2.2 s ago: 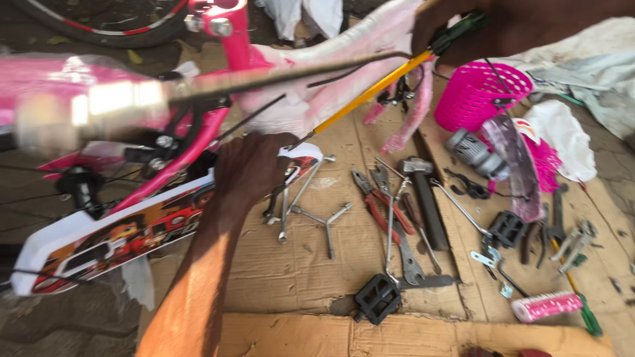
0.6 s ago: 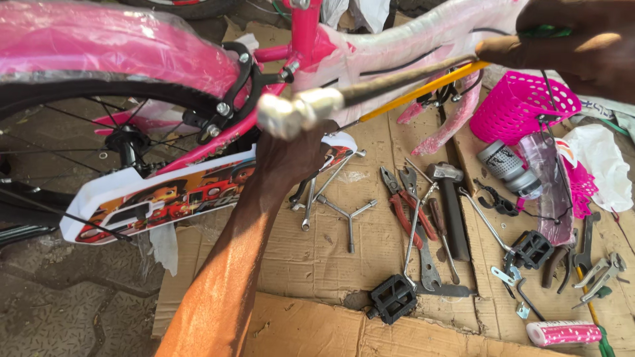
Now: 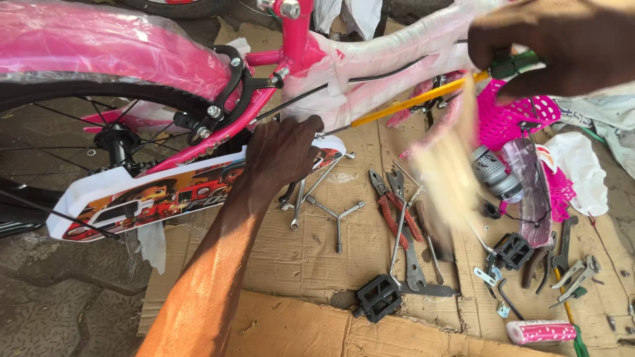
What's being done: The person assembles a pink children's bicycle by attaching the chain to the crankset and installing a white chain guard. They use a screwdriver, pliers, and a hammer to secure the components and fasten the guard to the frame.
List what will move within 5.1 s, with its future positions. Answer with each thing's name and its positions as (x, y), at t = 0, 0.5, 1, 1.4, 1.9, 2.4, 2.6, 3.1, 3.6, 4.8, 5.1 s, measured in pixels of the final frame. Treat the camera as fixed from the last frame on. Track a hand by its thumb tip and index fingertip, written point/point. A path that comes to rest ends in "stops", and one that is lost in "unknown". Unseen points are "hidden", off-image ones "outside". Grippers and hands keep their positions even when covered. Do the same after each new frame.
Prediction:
yellow screwdriver with green handle: (437, 93) (437, 97) (419, 97) (430, 99) (432, 95) (416, 223) (409, 251) stops
left hand: (314, 151)/(314, 131) (306, 150)/(306, 139) (310, 147)/(309, 140) (310, 152)/(308, 142) (308, 154)/(307, 141) (304, 137)/(304, 113) (147, 192)/(126, 181) (69, 169)/(61, 163) (20, 188)/(14, 165) (6, 165)/(23, 167) outside/(27, 156)
right hand: (492, 94)/(477, 66) (517, 93)/(489, 67) (501, 94)/(468, 73) (489, 92)/(478, 80) (502, 90)/(485, 77) (446, 221)/(438, 205) (399, 210)/(395, 192) (331, 90)/(397, 21) (328, 91)/(353, 36) (317, 91)/(351, 32) (311, 85)/(346, 30)

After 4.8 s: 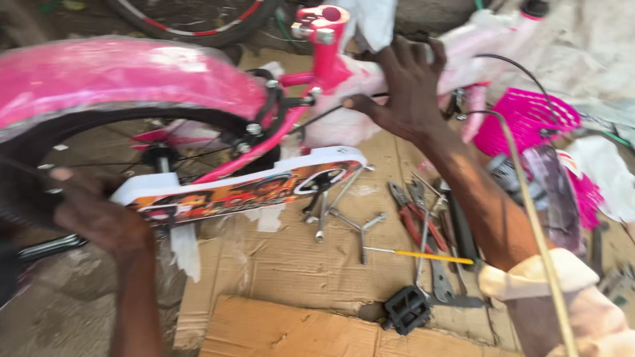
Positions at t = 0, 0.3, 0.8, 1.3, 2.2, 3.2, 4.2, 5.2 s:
yellow screwdriver with green handle: (437, 258) (437, 258) (437, 258) (437, 258) (437, 258) (445, 276) (400, 208) (385, 207)
pink children's bicycle: (273, 139) (268, 129) (265, 122) (255, 113) (220, 138) (241, 126) (244, 133) (244, 133)
left hand: (87, 179)/(97, 181) (48, 187)/(107, 168) (143, 161)/(131, 164) (152, 128)/(136, 152) (142, 125)/(140, 152) (281, 119)/(266, 99) (329, 157)/(313, 95) (328, 153)/(314, 102)
right hand: (344, 104)/(373, 51) (339, 99)/(368, 50) (353, 90)/(392, 45) (387, 73)/(353, 83) (374, 130)/(380, 128) (439, 302)/(433, 274) (411, 246)/(411, 231) (417, 245)/(406, 245)

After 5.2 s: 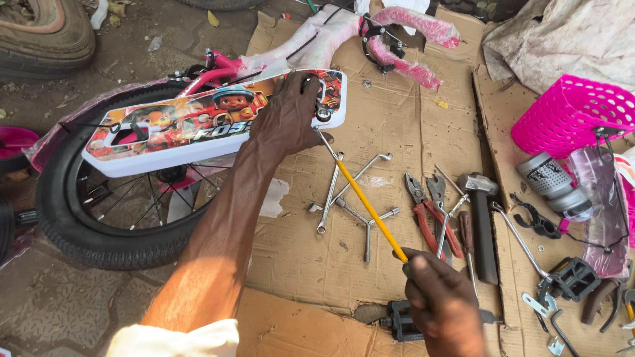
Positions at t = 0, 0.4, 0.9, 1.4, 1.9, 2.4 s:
yellow screwdriver with green handle: (379, 222) (376, 224) (371, 222) (374, 227) (373, 223) (400, 237)
right hand: (417, 263)/(405, 258) (404, 275)/(402, 259) (396, 269)/(401, 253) (402, 266)/(389, 256) (411, 259)/(387, 266) (416, 269)/(405, 270)

